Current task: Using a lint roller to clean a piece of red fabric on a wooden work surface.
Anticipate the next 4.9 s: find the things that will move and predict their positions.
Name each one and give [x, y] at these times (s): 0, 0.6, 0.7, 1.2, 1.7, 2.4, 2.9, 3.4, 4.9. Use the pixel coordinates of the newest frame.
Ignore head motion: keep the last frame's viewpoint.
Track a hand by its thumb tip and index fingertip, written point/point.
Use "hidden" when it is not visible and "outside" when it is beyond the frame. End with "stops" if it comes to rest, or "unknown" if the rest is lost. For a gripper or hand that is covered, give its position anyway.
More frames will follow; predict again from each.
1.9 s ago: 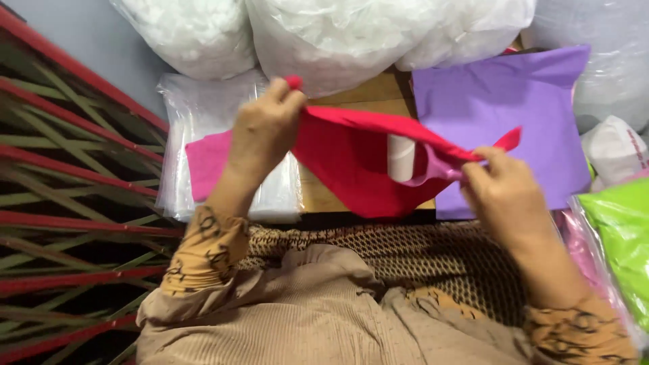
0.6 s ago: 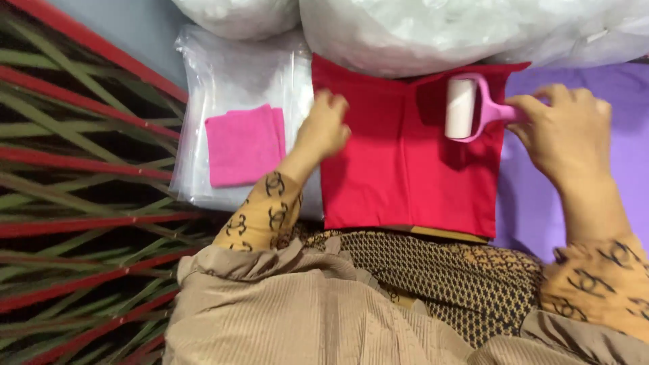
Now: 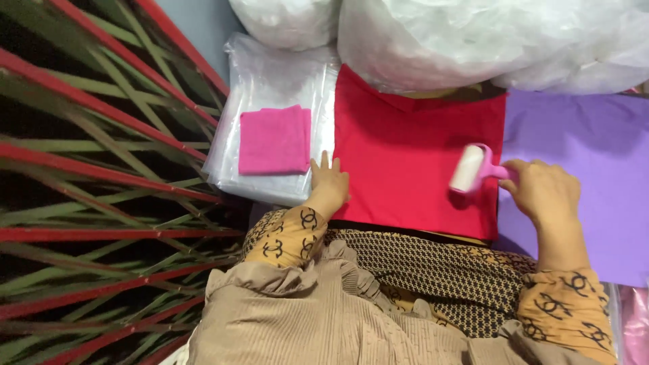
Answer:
red fabric: [418, 162] [416, 157] [415, 160] [409, 150] [407, 149] [405, 154] [408, 162] [407, 162] [405, 155]
pink lint roller: [481, 170] [508, 164] [468, 169] [475, 177] [508, 204] [474, 207] [486, 184] [508, 166] [413, 155]
left hand: [351, 197]/[345, 174] [359, 193]/[357, 158] [367, 197]/[364, 158] [367, 204]/[366, 154] [335, 199]/[354, 150] [361, 215]/[378, 163] [370, 201]/[375, 159] [366, 203]/[369, 155] [365, 199]/[366, 153]
right hand: [495, 180]/[503, 167] [524, 174]/[529, 161] [490, 183]/[493, 166] [493, 189]/[495, 172] [527, 215]/[525, 198] [502, 219]/[497, 203] [513, 191]/[508, 175] [534, 175]/[531, 161] [442, 160]/[437, 144]

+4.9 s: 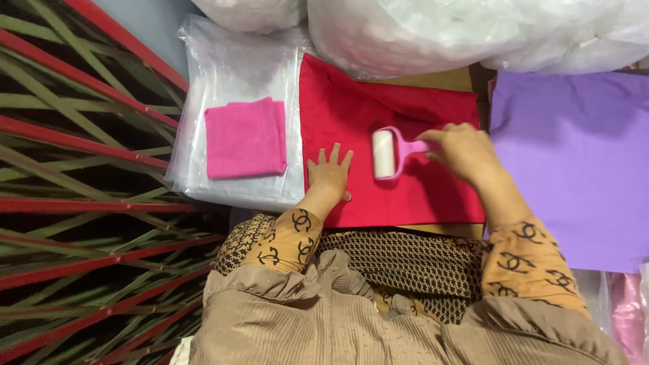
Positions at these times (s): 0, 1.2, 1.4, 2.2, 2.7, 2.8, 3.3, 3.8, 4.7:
red fabric: [390, 152] [391, 151] [391, 152] [397, 155] [388, 178] [385, 187] [436, 188] [409, 175] [393, 160]
pink lint roller: [399, 152] [444, 205] [505, 209] [445, 185] [442, 176] [433, 178] [539, 196] [541, 128] [386, 149]
left hand: [351, 201]/[350, 151] [349, 209]/[353, 157] [351, 208]/[352, 157] [403, 108]/[409, 110] [393, 138]/[422, 138] [393, 152]/[422, 155] [273, 164]/[309, 150] [275, 121]/[303, 74] [342, 191]/[344, 165]
right hand: [429, 157]/[424, 139] [476, 218]/[471, 200] [536, 226]/[533, 209] [450, 218]/[461, 206] [447, 209]/[455, 192] [439, 211]/[446, 191] [574, 252]/[582, 210] [592, 162]/[599, 120] [417, 163]/[415, 144]

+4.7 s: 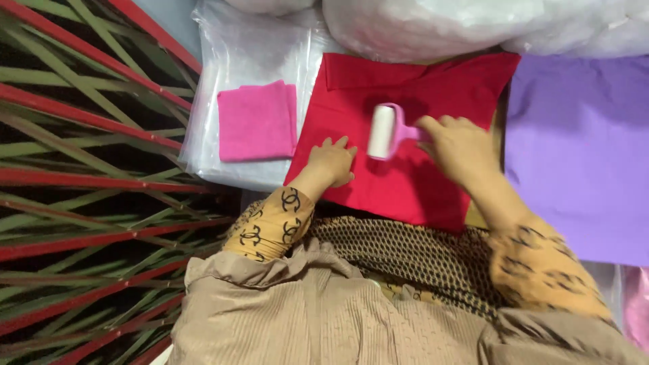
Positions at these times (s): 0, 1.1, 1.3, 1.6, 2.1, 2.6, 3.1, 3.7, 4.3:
red fabric: [404, 144] [407, 133] [405, 131] [405, 133] [392, 125] [403, 124] stops
pink lint roller: [396, 132] [450, 191] [395, 194] [462, 184] [429, 118] [452, 141] [422, 178] [460, 183] [456, 185]
left hand: [351, 175]/[353, 149] [349, 181]/[351, 148] [357, 182]/[361, 151] [354, 182]/[361, 148] [356, 178]/[360, 136] [353, 181]/[355, 133] [352, 188]/[357, 135] [343, 189]/[350, 132] [357, 191]/[360, 136]
right hand: [428, 146]/[428, 126] [474, 212]/[477, 191] [426, 211]/[423, 192] [489, 212]/[493, 194] [447, 146]/[450, 134] [480, 155]/[483, 137] [452, 191]/[451, 172] [493, 197]/[491, 178] [489, 200]/[485, 179]

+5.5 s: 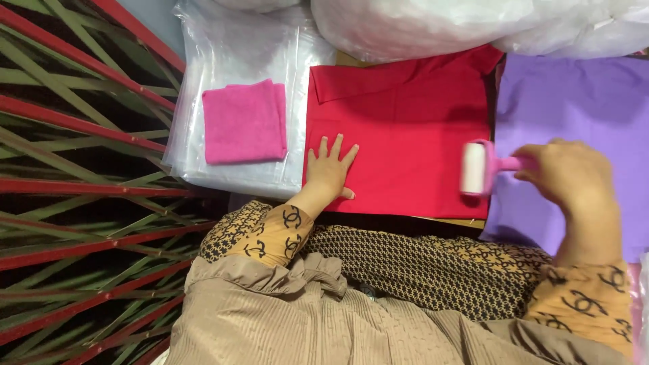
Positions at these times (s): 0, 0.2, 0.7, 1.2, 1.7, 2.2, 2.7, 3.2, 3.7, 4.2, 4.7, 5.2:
red fabric: [399, 140] [392, 144] [398, 148] [400, 156] [395, 160] [396, 150] [396, 151] [392, 153] [393, 169] [393, 199] [404, 160] [462, 103]
pink lint roller: [488, 166] [421, 145] [455, 142] [470, 133] [501, 127] [498, 106] [465, 100] [451, 95] [425, 152] [413, 172] [506, 114] [568, 148]
left hand: [354, 200]/[356, 145] [353, 208]/[358, 155] [368, 187]/[356, 151] [364, 207]/[373, 155] [337, 166]/[321, 121] [345, 160]/[336, 104] [347, 148]/[340, 104] [346, 109]/[343, 73] [358, 137]/[361, 135] [377, 190]/[371, 193] [289, 71]/[295, 80] [303, 81]/[317, 80]
right hand: [506, 176]/[509, 156] [455, 163]/[457, 141] [485, 151]/[487, 132] [497, 146]/[498, 127] [520, 126]/[521, 116] [512, 112]/[523, 94] [488, 108]/[495, 89] [481, 110]/[488, 92] [469, 141]/[448, 129] [411, 146]/[410, 134] [534, 122]/[556, 105] [606, 172]/[616, 138]

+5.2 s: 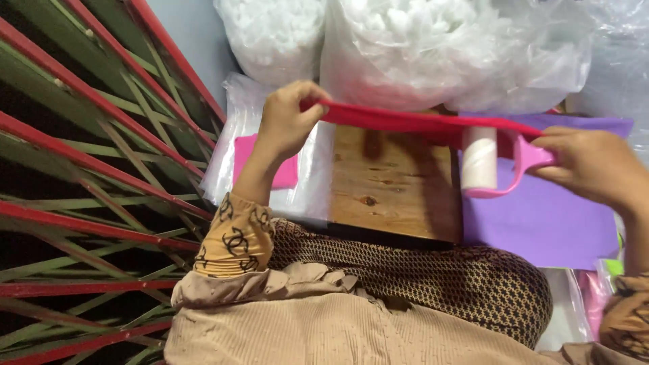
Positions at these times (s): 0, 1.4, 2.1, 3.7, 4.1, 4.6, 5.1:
red fabric: [421, 124] [391, 138] [385, 168] [416, 138] [391, 184] [388, 187] [384, 173]
pink lint roller: [502, 160] [543, 164] [491, 156] hidden [494, 163] stops
left hand: [322, 106]/[330, 105] [304, 149]/[305, 143] [318, 183]/[327, 187] [298, 170]/[305, 167] [315, 233]/[319, 237] [367, 171]/[356, 153] [364, 165]/[356, 132]
right hand: [528, 173]/[531, 151] [529, 201]/[532, 185] [488, 171]/[500, 177] [547, 227]/[534, 214] [456, 248]/[456, 247] [405, 180]/[410, 160] [410, 159]/[414, 138]

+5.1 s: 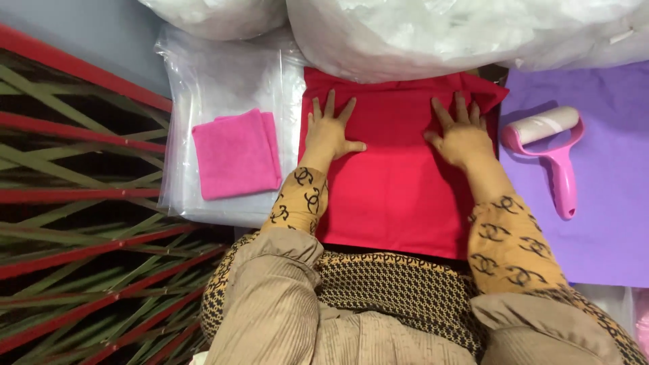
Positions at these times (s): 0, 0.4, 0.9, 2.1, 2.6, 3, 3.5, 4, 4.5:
pink lint roller: [552, 146] [550, 147] [554, 130] [414, 192] [399, 162] [435, 174] [462, 173] [484, 182] [501, 205]
left hand: [366, 153]/[353, 103] [356, 231]/[360, 187] [351, 219]/[349, 182] [339, 216]/[338, 167] [351, 210]/[350, 169] [366, 213]/[367, 165] [366, 216]/[365, 157] [354, 210]/[355, 154] [350, 218]/[353, 158]
right hand: [428, 138]/[435, 104] [557, 184]/[569, 166] [573, 169]/[590, 169] [447, 207]/[442, 185] [434, 176]/[430, 155] [466, 190]/[461, 166] [494, 196]/[491, 170] [513, 203]/[509, 177] [528, 222]/[522, 199]

